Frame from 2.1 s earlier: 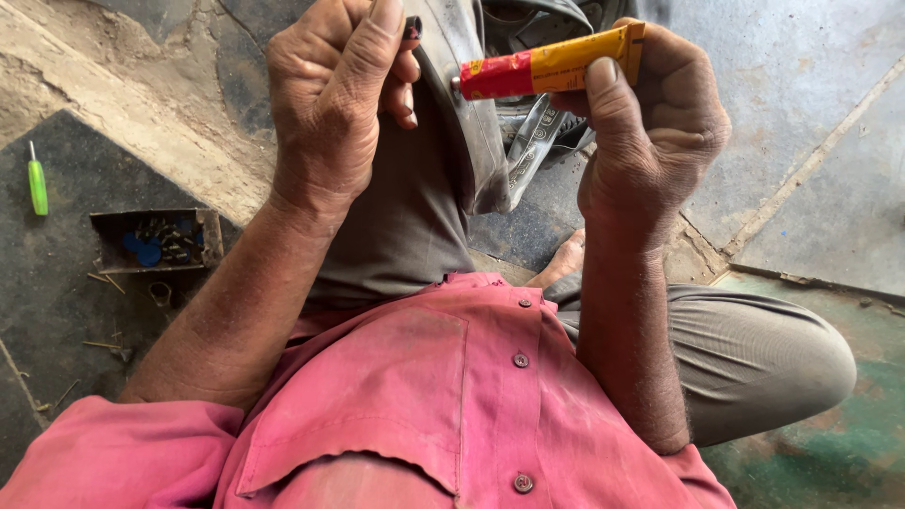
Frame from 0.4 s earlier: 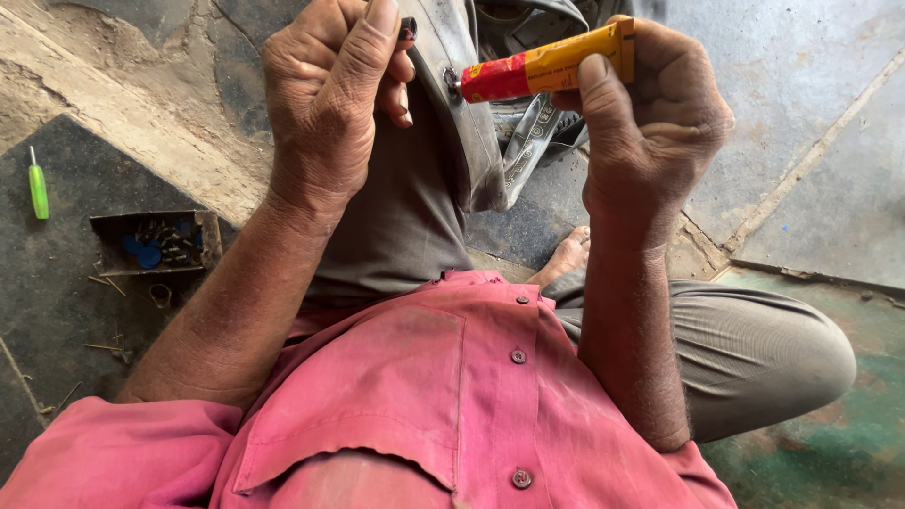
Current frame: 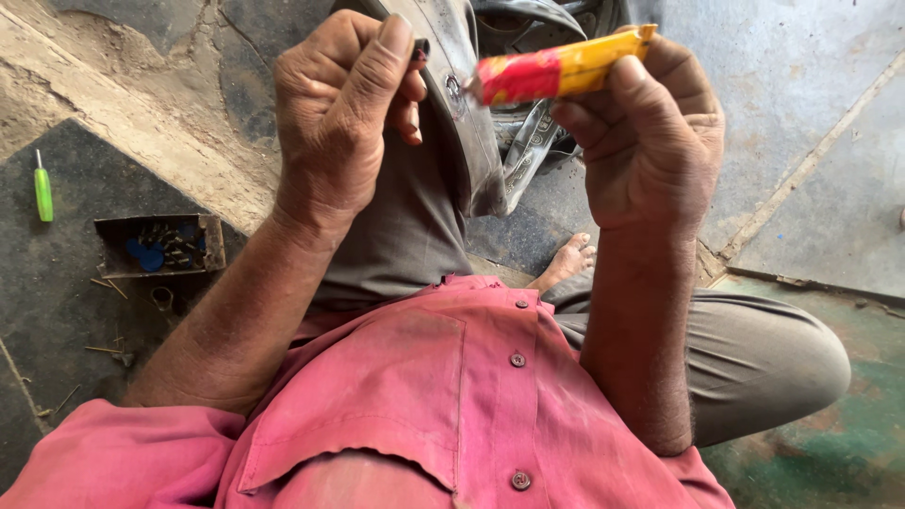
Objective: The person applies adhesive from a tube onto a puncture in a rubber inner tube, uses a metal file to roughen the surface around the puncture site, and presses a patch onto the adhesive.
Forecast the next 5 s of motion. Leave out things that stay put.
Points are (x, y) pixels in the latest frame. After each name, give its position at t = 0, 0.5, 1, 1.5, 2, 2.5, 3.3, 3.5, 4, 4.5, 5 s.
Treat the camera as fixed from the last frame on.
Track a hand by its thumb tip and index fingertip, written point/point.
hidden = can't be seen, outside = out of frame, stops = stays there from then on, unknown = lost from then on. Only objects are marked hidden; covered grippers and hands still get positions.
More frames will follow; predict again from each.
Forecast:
red and yellow adhesive tube: (563, 69) (557, 62) (561, 65) (565, 64) (572, 62) (565, 61) (541, 64) (539, 65) (468, 86) (141, 233) (129, 240)
small black tube cap: (420, 49) (454, 68) (461, 71) (467, 65) (476, 61) (473, 54) (440, 62) (438, 62) (356, 77) (161, 197) (70, 253)
left hand: (393, 32)/(406, 70) (434, 53)/(431, 92) (461, 77)/(450, 76) (468, 72)/(452, 79) (487, 85)/(461, 53) (470, 78)/(457, 81) (424, 36)/(415, 91) (431, 33)/(407, 89) (411, 70)/(405, 59) (103, 224)/(90, 223) (345, 67)/(341, 112)
right hand: (637, 66)/(633, 40) (634, 68)/(631, 36) (635, 69)/(630, 42) (640, 69)/(628, 55) (645, 70)/(633, 49) (637, 71)/(625, 49) (623, 74)/(616, 47) (618, 72)/(611, 45) (584, 89)/(579, 55) (699, 74)/(666, 66) (527, 115)/(537, 86)

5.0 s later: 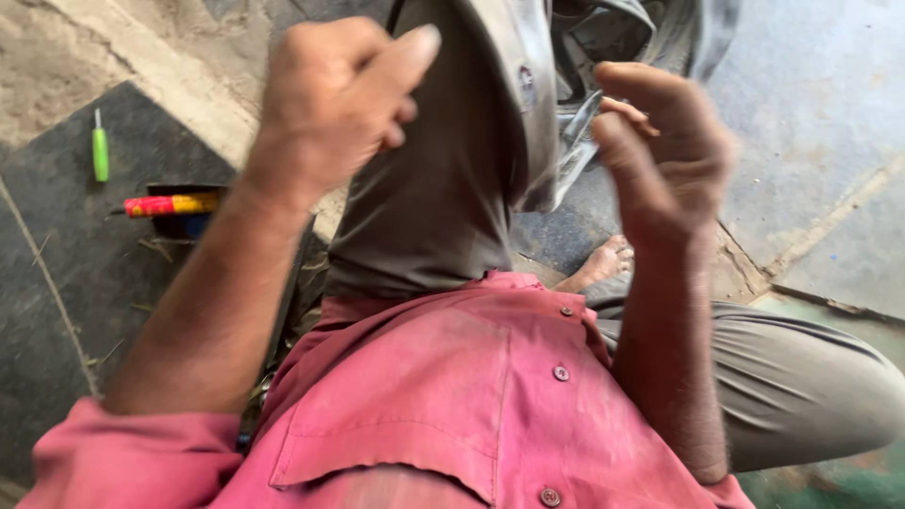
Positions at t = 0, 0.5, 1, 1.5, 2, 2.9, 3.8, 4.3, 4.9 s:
grey rubber inner tube: (529, 88) (526, 87) (528, 80) (533, 73) (532, 82) (532, 71) (521, 80) (523, 80) (516, 70)
left hand: (416, 48)/(404, 94) (479, 34)/(458, 44) (483, 32)/(456, 52) (483, 27)/(479, 30) (488, 24)/(463, 48) (479, 20)/(478, 24) (468, 17)/(450, 38) (474, 11)/(457, 28) (425, 27)/(412, 60)
right hand: (600, 113)/(614, 82) (496, 183)/(542, 92) (489, 183)/(523, 97) (488, 166)/(519, 86) (481, 183)/(501, 97) (497, 163)/(530, 85) (564, 174)/(543, 138) (572, 131)/(563, 111) (581, 128)/(585, 102)

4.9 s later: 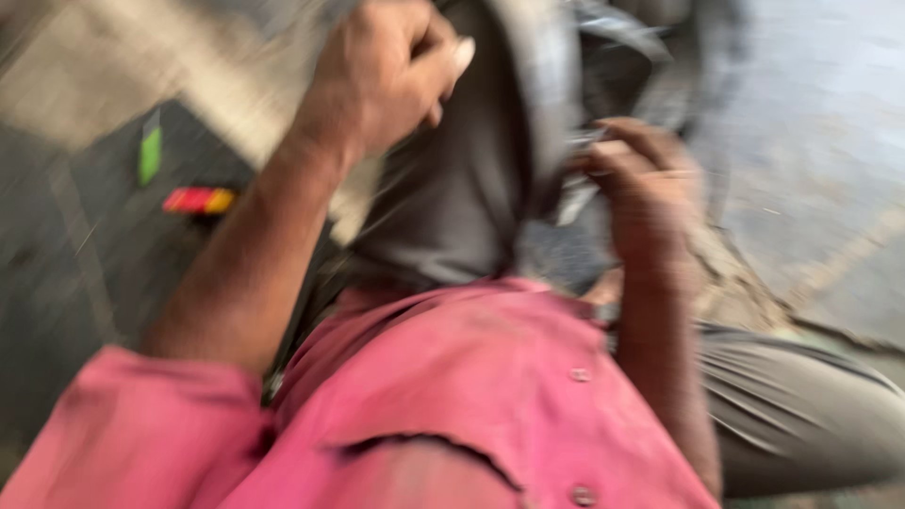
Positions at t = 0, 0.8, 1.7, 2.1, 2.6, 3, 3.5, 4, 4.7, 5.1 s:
grey rubber inner tube: (544, 88) (580, 90) stops
round black and blue patch: hidden hidden (265, 208) (264, 208) (257, 188) (269, 204) hidden hidden (234, 180) hidden
left hand: (464, 43)/(447, 72) (276, 214)/(260, 208) (257, 201)/(256, 199) (253, 201)/(253, 199) (254, 202)/(254, 201) (261, 209)/(263, 196) (277, 193)/(272, 195) (263, 208)/(263, 204) (242, 176)/(238, 162) (442, 141)/(446, 135)
right hand: (601, 146)/(605, 122) (649, 139)/(639, 142) (661, 140)/(653, 138) (661, 138)/(653, 136) (659, 137)/(649, 134) (661, 135)/(650, 132) (660, 146)/(648, 142) (647, 157)/(634, 152) (646, 166)/(636, 158) (585, 189)/(578, 159)

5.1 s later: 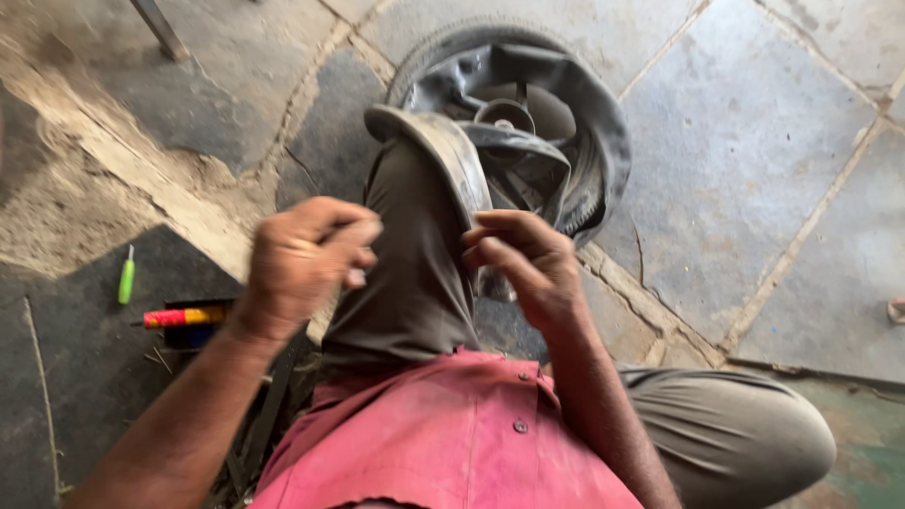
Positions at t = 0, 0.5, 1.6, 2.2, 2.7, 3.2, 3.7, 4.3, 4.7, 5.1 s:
grey rubber inner tube: (467, 177) (467, 177) (516, 222) (513, 227) (515, 223) (515, 224) (515, 225) (511, 221) stops
round black and blue patch: hidden hidden hidden hidden (575, 216) (519, 247) (517, 247) (513, 238) (510, 229) (508, 223)
left hand: (371, 228)/(374, 223) (453, 232)/(454, 206) (486, 186)/(483, 193) (484, 197)/(479, 201) (481, 197)/(470, 202) (491, 202)/(480, 207) stops
right hand: (491, 248)/(482, 226) (459, 271)/(460, 255) (541, 220)/(541, 214) (543, 230)/(541, 220) (589, 222)/(593, 211) (532, 259)/(540, 251) (530, 261)/(536, 251) (524, 246)/(529, 241) (517, 233)/(524, 230) (515, 228)/(540, 211)

